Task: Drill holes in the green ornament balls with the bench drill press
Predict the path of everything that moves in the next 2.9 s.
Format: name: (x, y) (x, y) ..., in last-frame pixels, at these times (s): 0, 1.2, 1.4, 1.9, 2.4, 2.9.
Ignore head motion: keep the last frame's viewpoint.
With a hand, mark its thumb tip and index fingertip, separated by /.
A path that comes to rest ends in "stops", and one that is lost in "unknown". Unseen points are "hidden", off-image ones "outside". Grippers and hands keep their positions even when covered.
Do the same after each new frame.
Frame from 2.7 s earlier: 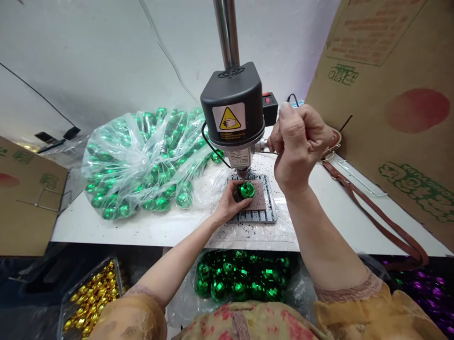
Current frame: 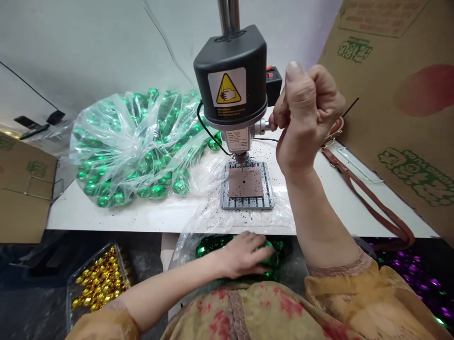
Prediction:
green faceted ornament ball: (215, 142) (211, 147) (214, 160) (237, 170) (242, 173) (244, 175)
left hand: (266, 267)/(270, 247) (217, 141)/(214, 142) (216, 157)/(211, 156) (240, 177)/(232, 168) (246, 183)/(238, 169) (250, 185)/(242, 169)
right hand: (330, 63)/(298, 110) (288, 75)/(290, 122) (290, 74)/(290, 123) (291, 76)/(292, 123) (290, 70)/(291, 122) (291, 51)/(293, 112)

